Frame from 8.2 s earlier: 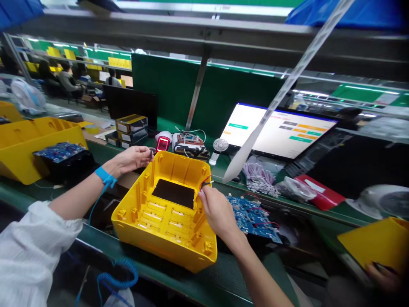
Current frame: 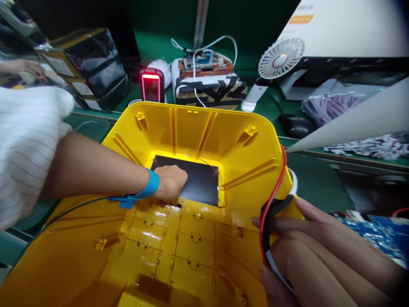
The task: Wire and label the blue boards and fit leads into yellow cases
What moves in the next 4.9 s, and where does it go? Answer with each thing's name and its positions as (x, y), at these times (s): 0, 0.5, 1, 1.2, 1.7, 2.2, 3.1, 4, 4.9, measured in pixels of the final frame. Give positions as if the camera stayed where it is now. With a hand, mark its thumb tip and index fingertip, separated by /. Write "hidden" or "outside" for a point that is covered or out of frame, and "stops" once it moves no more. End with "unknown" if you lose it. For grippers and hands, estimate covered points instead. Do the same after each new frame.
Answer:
yellow plastic case: (169, 217) (164, 234) (164, 254) (160, 294) hidden hidden hidden hidden hidden
red, black and white test lead: hidden (280, 213) (303, 233) hidden hidden hidden outside outside (280, 175)
left hand: (174, 204)/(175, 193) (170, 206)/(171, 198) (48, 293)/(65, 258) (83, 294)/(95, 279) (83, 295)/(99, 280) outside unknown

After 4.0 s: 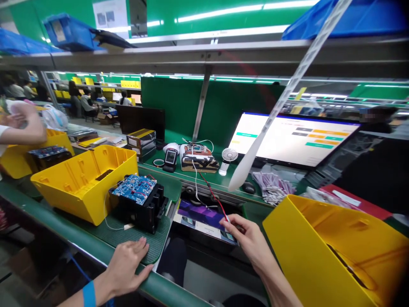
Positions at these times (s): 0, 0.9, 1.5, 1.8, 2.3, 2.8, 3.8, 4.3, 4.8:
red, black and white test lead: (224, 213) (210, 183) (209, 190) (209, 190) (208, 191) (211, 197) stops
blue circuit board on black base: (135, 190) (135, 190) (225, 227) (225, 227) (224, 226) (223, 220) (225, 227) stops
long white label strip: (245, 166) (245, 166) (245, 166) (245, 166) (245, 166) (245, 166) (245, 166) (256, 157) (263, 168)
left hand: (150, 264)/(151, 247) outside (210, 241)/(215, 227) (209, 241)/(214, 228) (209, 239)/(214, 228) (209, 241)/(210, 227) (215, 252)/(226, 243) (271, 139)/(271, 132) (290, 137)/(276, 136)
right hand: (222, 221)/(221, 226) (208, 185)/(212, 191) (206, 191)/(212, 195) (205, 192)/(212, 196) (206, 193)/(214, 197) (209, 225)/(211, 233) (230, 210)/(235, 194) (271, 137)/(270, 138) (277, 139)/(275, 137)

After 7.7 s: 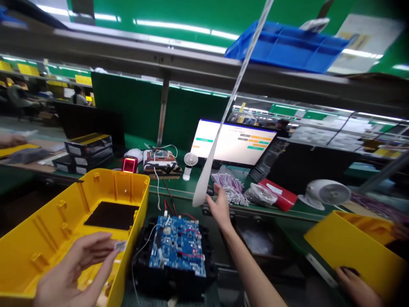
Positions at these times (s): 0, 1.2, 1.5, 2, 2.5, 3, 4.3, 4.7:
red, black and white test lead: (166, 211) (166, 211) (166, 211) (166, 211) (164, 207) (170, 203) (213, 223) (229, 194)
blue circuit board on black base: (178, 246) (178, 246) (177, 248) (175, 248) (178, 246) (178, 246) (260, 269) (260, 269)
small label sticker: (120, 246) (197, 283) (195, 286) (195, 286) (195, 286) (195, 286) hidden hidden
left hand: (114, 252)/(108, 238) (156, 285)/(159, 262) (155, 283)/(158, 265) (152, 283)/(158, 267) (154, 282)/(172, 261) (155, 285)/(171, 262) unknown
right hand: (208, 195)/(214, 185) (200, 282)/(208, 298) (211, 277)/(222, 270) (172, 223)/(177, 234) (158, 212)/(166, 215) (165, 198)/(171, 207) (219, 219)/(221, 226) (230, 195)/(230, 204)

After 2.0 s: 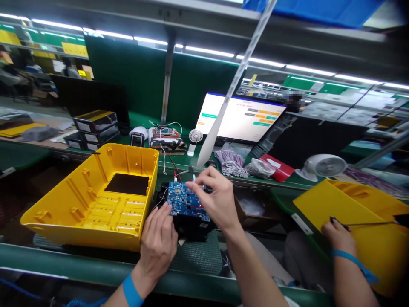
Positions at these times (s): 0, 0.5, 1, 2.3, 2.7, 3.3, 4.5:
yellow plastic case: (102, 200) (102, 200) (102, 200) hidden hidden (171, 212) (173, 211)
red, black and white test lead: (176, 177) (175, 174) (180, 171) (218, 185) (234, 160) (198, 170) (197, 174)
blue circuit board on black base: (187, 202) (189, 201) (189, 201) (256, 213) stops
short lead with black connector: (96, 153) (96, 153) (96, 153) (96, 153) (96, 153) (96, 153) (165, 171)
left hand: (170, 224)/(175, 213) (172, 224)/(185, 209) (173, 225)/(185, 210) unknown
right hand: (186, 180)/(191, 189) (170, 178)/(177, 180) (175, 168)/(181, 175) (224, 182)/(225, 188) (236, 161)/(235, 169) (199, 181)/(200, 185) (197, 185)/(199, 193)

